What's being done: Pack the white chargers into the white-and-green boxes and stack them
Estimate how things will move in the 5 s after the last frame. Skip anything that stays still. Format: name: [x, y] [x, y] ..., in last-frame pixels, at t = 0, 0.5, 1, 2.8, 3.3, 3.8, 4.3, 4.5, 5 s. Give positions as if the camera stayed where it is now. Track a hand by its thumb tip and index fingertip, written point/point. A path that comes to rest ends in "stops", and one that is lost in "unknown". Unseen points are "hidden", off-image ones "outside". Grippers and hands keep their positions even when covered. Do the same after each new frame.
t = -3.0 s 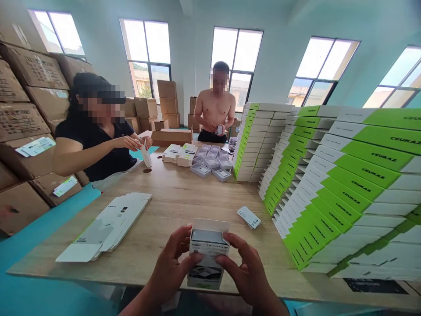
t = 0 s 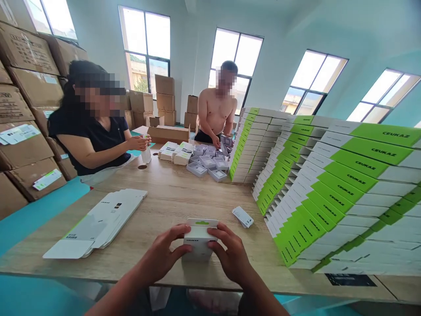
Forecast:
white-and-green charger box: [200, 241] [202, 234] [203, 228] [251, 200] stops
white-and-green charger box: [97, 222] [97, 222] [97, 222] [97, 222] [104, 216] [117, 208] [186, 189] [200, 201] [199, 208]
small stack of instruction cards: [243, 217] [243, 217] [243, 217] hidden [228, 218] [227, 217] [259, 233] stops

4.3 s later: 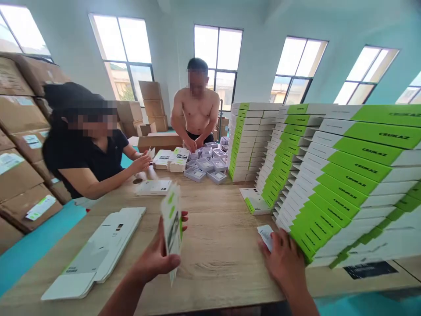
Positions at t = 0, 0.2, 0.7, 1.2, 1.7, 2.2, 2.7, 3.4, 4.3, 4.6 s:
white-and-green charger box: [172, 230] [196, 233] [195, 249] [224, 259] [224, 251] [267, 251] [266, 242] [256, 278] [202, 261] [192, 266]
left hand: [177, 254]/[178, 208] [181, 254]/[183, 203] [177, 256]/[191, 217] [199, 226]/[205, 227] [192, 221]/[203, 219] [193, 259]/[213, 215] [196, 252]/[222, 231] [200, 254]/[212, 256] [201, 253]/[208, 247] [201, 256]/[206, 247]
right hand: [262, 239]/[267, 236] [236, 239]/[229, 229] [219, 229]/[217, 237] [224, 225]/[214, 238] [219, 230]/[212, 240] [236, 214]/[212, 222] [211, 228]/[214, 242] [220, 238]/[223, 253] [218, 236]/[221, 240] [217, 251]/[213, 245]

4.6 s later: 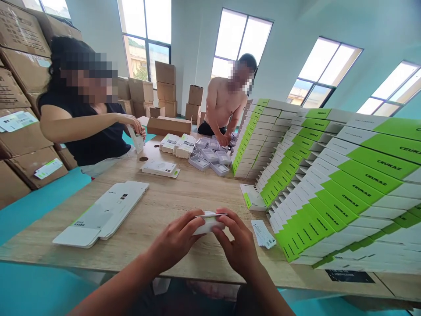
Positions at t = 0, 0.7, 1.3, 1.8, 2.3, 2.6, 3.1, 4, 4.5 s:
white-and-green charger box: [209, 224] [208, 213] [210, 216] [205, 224] [195, 206] [199, 204] [186, 185] [180, 185] [194, 198]
white card with battery icon: hidden hidden hidden hidden [258, 227] [232, 234] hidden hidden hidden
plastic tray with white charger: [220, 169] [220, 169] [220, 169] [220, 169] [220, 169] [220, 169] [220, 169] [196, 226] [216, 207]
left hand: [201, 232]/[207, 225] [196, 216]/[201, 204] [198, 215]/[201, 202] [200, 217]/[208, 205] [195, 209]/[197, 198] [195, 206]/[198, 196] [187, 191]/[187, 183] [177, 188]/[180, 178] [185, 198]/[191, 190]
right hand: [217, 231]/[214, 225] [219, 218]/[218, 205] [223, 219]/[224, 201] [258, 234]/[256, 227] [260, 238]/[255, 234] [236, 221]/[233, 237] [206, 196]/[203, 201] [208, 235]/[201, 211] [217, 215]/[223, 197]

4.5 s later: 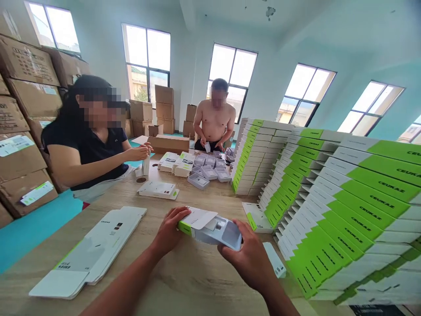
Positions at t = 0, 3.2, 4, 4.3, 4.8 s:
white-and-green charger box: [196, 222] [218, 315] [255, 208] [254, 212] [259, 215]
left hand: [186, 223]/[193, 213] outside/[210, 308] [211, 266]/[224, 261] [212, 276]/[224, 275] [196, 226]/[200, 216]

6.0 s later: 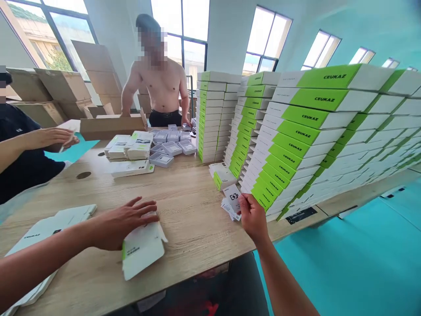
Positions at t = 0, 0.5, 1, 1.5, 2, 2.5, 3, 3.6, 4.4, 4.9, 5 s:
white-and-green charger box: [141, 244] [139, 217] [96, 203] [109, 202] [121, 209] [134, 231] [148, 231] [171, 267] [168, 280] [169, 273] [169, 274]
white card with battery icon: [234, 197] [168, 214] hidden hidden hidden hidden hidden hidden hidden hidden hidden
plastic tray with white charger: [161, 160] [161, 160] [161, 160] [161, 160] [169, 173] [188, 218] [188, 235] hidden hidden hidden hidden
left hand: [130, 233]/[160, 215] [144, 239]/[158, 194] [145, 219]/[147, 198] [142, 221]/[145, 209] [137, 228]/[144, 200] [138, 248]/[151, 209] [146, 241]/[157, 208] [166, 267]/[162, 232] [151, 302]/[153, 299] [154, 285]/[162, 274] [151, 288]/[162, 277]
right hand: [236, 198]/[230, 202] [159, 214]/[163, 215] [129, 190]/[134, 197] [133, 180]/[141, 194] [166, 187]/[168, 179] [189, 233]/[174, 208] [192, 265]/[181, 228] [184, 255]/[194, 214] [184, 282]/[183, 280] [182, 272]/[180, 270] [184, 280]/[180, 275]

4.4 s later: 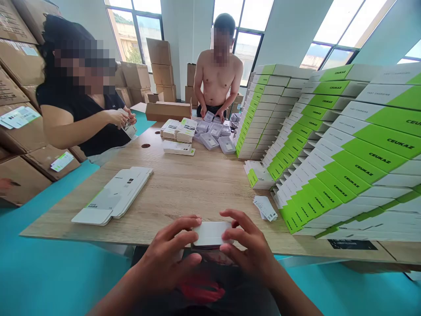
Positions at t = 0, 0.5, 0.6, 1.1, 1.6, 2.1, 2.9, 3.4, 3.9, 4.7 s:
white-and-green charger box: [211, 236] [211, 232] [211, 233] [219, 231] [255, 166] [260, 172] stops
white-and-green charger box: [178, 148] [178, 148] [178, 148] [178, 148] [178, 148] [178, 148] [181, 176] [184, 199] [199, 187] [196, 186]
white card with battery icon: hidden hidden hidden hidden hidden hidden [266, 196] [266, 199] [224, 194] hidden
left hand: [196, 246]/[199, 244] [201, 234]/[207, 230] [199, 236]/[207, 232] [203, 237]/[207, 219] [205, 204]/[214, 195] [212, 223]/[217, 225] unknown
right hand: [222, 244]/[222, 242] [223, 235]/[221, 233] [223, 242]/[221, 236] [237, 242]/[237, 218] [252, 176]/[259, 169] [214, 208]/[211, 199] [258, 208]/[253, 202] [272, 197]/[265, 202] [231, 193]/[228, 195] [206, 169]/[207, 172]

